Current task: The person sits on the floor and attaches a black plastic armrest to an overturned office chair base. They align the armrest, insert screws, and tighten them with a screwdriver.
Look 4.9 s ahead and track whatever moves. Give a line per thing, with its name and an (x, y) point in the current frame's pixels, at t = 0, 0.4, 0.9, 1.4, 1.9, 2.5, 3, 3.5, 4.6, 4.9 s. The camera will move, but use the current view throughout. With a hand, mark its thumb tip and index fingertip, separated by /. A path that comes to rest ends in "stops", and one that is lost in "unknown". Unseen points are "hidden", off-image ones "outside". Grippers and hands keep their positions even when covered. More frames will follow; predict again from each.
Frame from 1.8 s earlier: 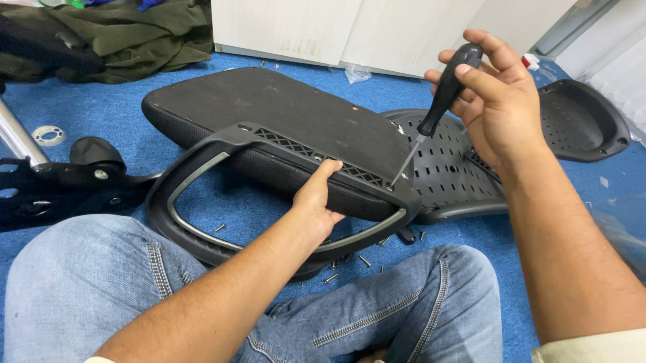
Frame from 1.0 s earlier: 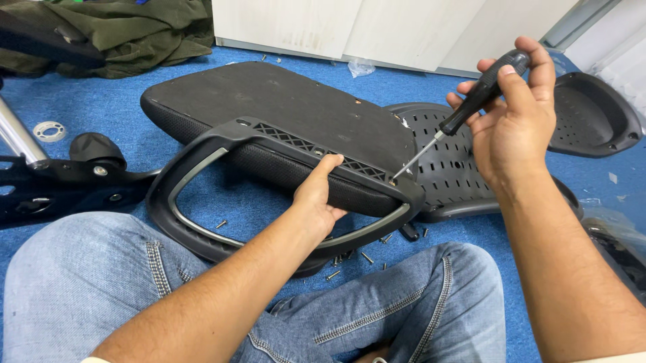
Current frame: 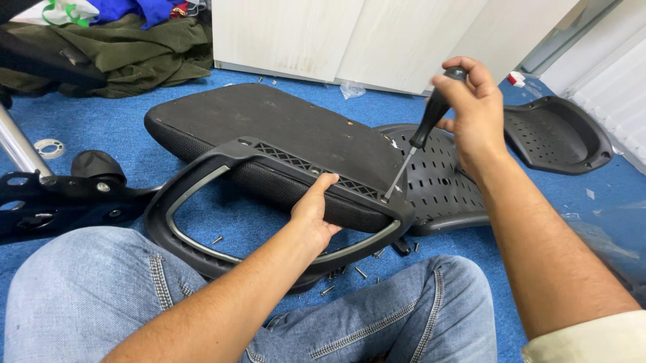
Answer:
black-handled screwdriver: (422, 133) (417, 131) (422, 132) (433, 137) (434, 139) (425, 134) stops
right hand: (439, 81)/(445, 67) (437, 87)/(441, 56) (446, 92)/(458, 52) (454, 94)/(462, 69) (446, 95)/(464, 71) (432, 86)/(450, 66) (434, 76)/(445, 65) (453, 79)/(449, 64) (454, 84)/(447, 64) (436, 83)/(450, 62)

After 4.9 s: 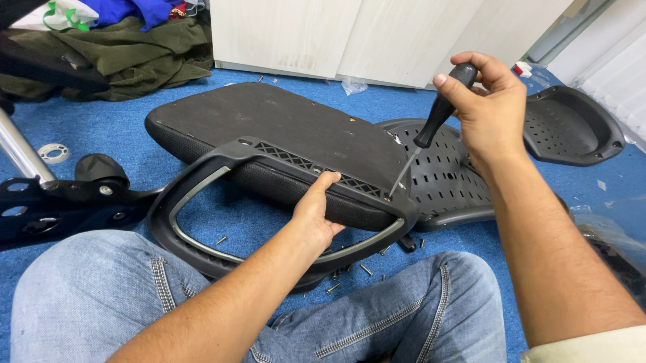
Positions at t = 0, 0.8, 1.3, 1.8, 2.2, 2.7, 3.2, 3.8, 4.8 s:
black-handled screwdriver: (427, 133) (427, 134) (426, 134) (423, 132) (499, 176) (436, 212) (427, 212) (366, 296) hidden
black padded chair seat: (279, 128) (277, 130) (277, 131) (277, 131) (281, 130) (284, 131) (285, 131) (292, 129) (293, 130)
left hand: (339, 174)/(343, 182) (338, 176)/(343, 184) (338, 178)/(342, 186) (337, 177)/(342, 182) (336, 170)/(342, 183) (332, 166)/(342, 184) stops
right hand: (437, 79)/(451, 57) (446, 89)/(455, 57) (445, 88)/(452, 61) (453, 87)/(457, 56) (509, 109)/(514, 97) (406, 216)/(408, 195) (390, 213)/(398, 200) (321, 272)/(318, 267) (387, 232)/(383, 221)

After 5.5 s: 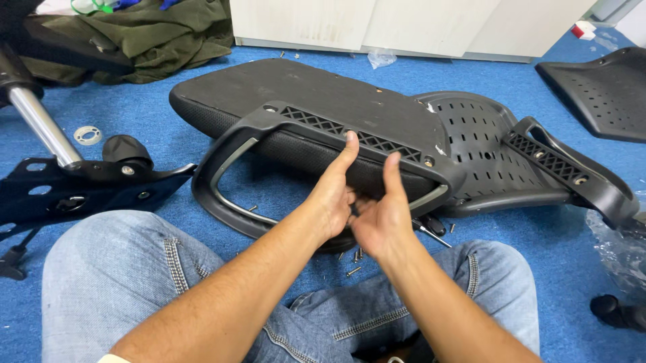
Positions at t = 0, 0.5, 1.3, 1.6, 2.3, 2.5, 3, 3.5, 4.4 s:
black plastic loop armrest: (346, 135) (381, 134) (378, 147) (379, 150) (367, 151) (367, 152) (359, 154) stops
black padded chair seat: (315, 102) (335, 106) (332, 107) (336, 110) (331, 109) (332, 110) (321, 117) (317, 115) (323, 116)
left hand: (351, 136)/(377, 159) (316, 119)/(321, 140) (300, 122)/(306, 134) (302, 125)/(307, 135) (304, 120)/(301, 134) (318, 129)/(298, 137) (305, 129)/(292, 138) (304, 123)/(283, 139) (305, 123)/(279, 150)
right hand: (396, 157)/(360, 160) (433, 140)/(408, 143) (428, 183)/(395, 176) (409, 165)/(367, 174) (379, 194)/(398, 148) (375, 193)/(396, 148) (322, 252)/(318, 248) (304, 258)/(299, 253) (255, 224)/(254, 206)

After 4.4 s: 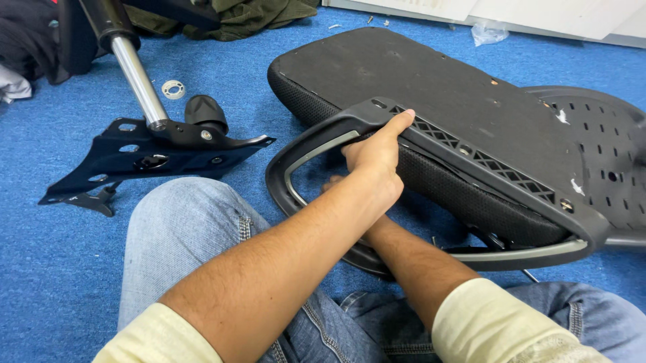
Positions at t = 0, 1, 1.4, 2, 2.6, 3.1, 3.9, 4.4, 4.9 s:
black plastic loop armrest: (464, 151) (458, 155) (466, 160) (461, 154) (450, 158) (450, 158) (447, 166) (453, 173) (452, 176)
black padded chair seat: (429, 106) (431, 95) (431, 83) (423, 72) (425, 85) (442, 91) (441, 102) (433, 105) (431, 110)
silver screw: hidden (515, 149) (442, 121) (429, 118) hidden hidden hidden hidden hidden
left hand: (410, 112)/(367, 135) (407, 116)/(390, 122) (409, 121)/(396, 125) (402, 118)/(396, 124) (396, 116)/(390, 126) (398, 117)/(395, 124) (394, 113)/(380, 122) (407, 122)/(391, 125) (408, 123)/(390, 127)
right hand: (325, 207)/(326, 188) (509, 154)/(511, 160) (432, 131)/(436, 129) (415, 129)/(424, 127) (496, 97)/(477, 108) (544, 202)/(544, 156) (495, 232)/(496, 184) (498, 244)/(493, 188) (498, 245)/(491, 191)

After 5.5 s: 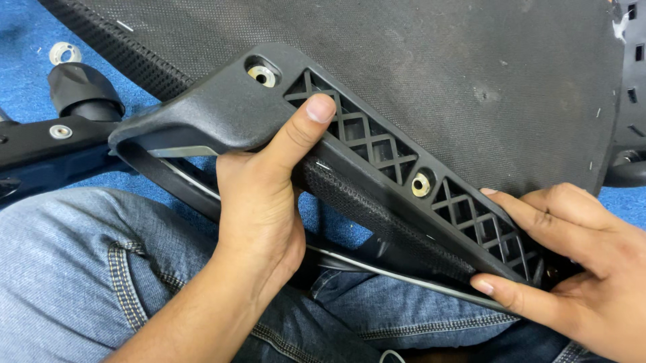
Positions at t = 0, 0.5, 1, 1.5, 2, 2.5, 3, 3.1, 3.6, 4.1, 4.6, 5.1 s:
black plastic loop armrest: (421, 185) (420, 188) (417, 186) (422, 184) (418, 185) (415, 185) (417, 187) (414, 185) (417, 187) (417, 183) (418, 192) (410, 202)
black padded chair seat: (389, 58) (387, 61) (386, 57) (418, 67) (416, 69) (413, 67) (392, 61) (384, 61) (377, 66) (380, 60) (343, 31) (288, 31)
silver screw: hidden hidden hidden hidden hidden hidden (553, 188) hidden hidden hidden (377, 65) (276, 78)
left hand: (321, 108)/(314, 95) (316, 108)/(304, 89) (309, 107)/(304, 99) (317, 103)/(311, 99) (313, 103)/(308, 102) (308, 104)/(304, 99) (313, 110)/(300, 98) (313, 111)/(299, 99) (316, 114)/(303, 97) (319, 112)/(304, 94) (326, 111)/(307, 88) (317, 123)/(303, 99)
right hand: (485, 283)/(492, 198) (485, 287)/(492, 199) (487, 296)/(495, 192) (500, 297)/(529, 206) (494, 291)/(514, 205) (488, 291)/(509, 205) (538, 208)/(501, 172) (496, 236)/(474, 169) (444, 254)/(439, 180) (456, 248)/(442, 178) (375, 24)/(377, 56) (287, 74)/(287, 62)

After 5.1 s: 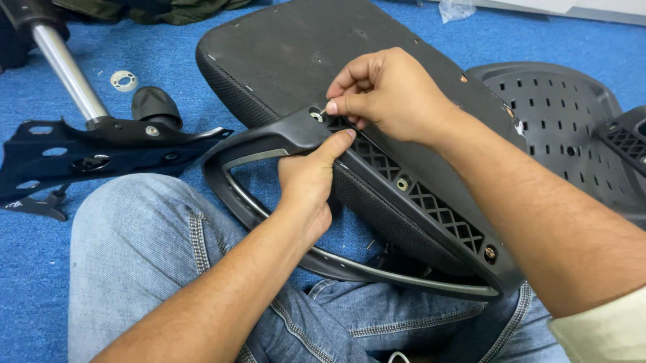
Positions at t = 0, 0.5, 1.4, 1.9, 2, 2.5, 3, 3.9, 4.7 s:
black plastic loop armrest: (403, 185) (400, 184) (401, 180) (394, 160) (394, 160) (388, 155) (387, 150) (399, 157) (379, 146)
black padded chair seat: (338, 86) (326, 85) (335, 77) (379, 107) (388, 106) (404, 100) (408, 95) (416, 103) (411, 95)
left hand: (350, 133)/(339, 123) (348, 134)/(337, 127) (342, 131)/(335, 127) (344, 115)/(339, 116) (347, 115)/(345, 115) (345, 110)/(344, 110) (344, 108)/(345, 108) (342, 110)/(342, 111) (341, 106)/(340, 107)
right hand: (334, 107)/(333, 102) (314, 117)/(328, 111) (316, 105)/(325, 106) (557, 209)/(548, 213) (577, 228)/(567, 223) (525, 228)/(512, 224) (466, 237)/(463, 223) (491, 261)/(510, 225) (494, 240)/(483, 219)

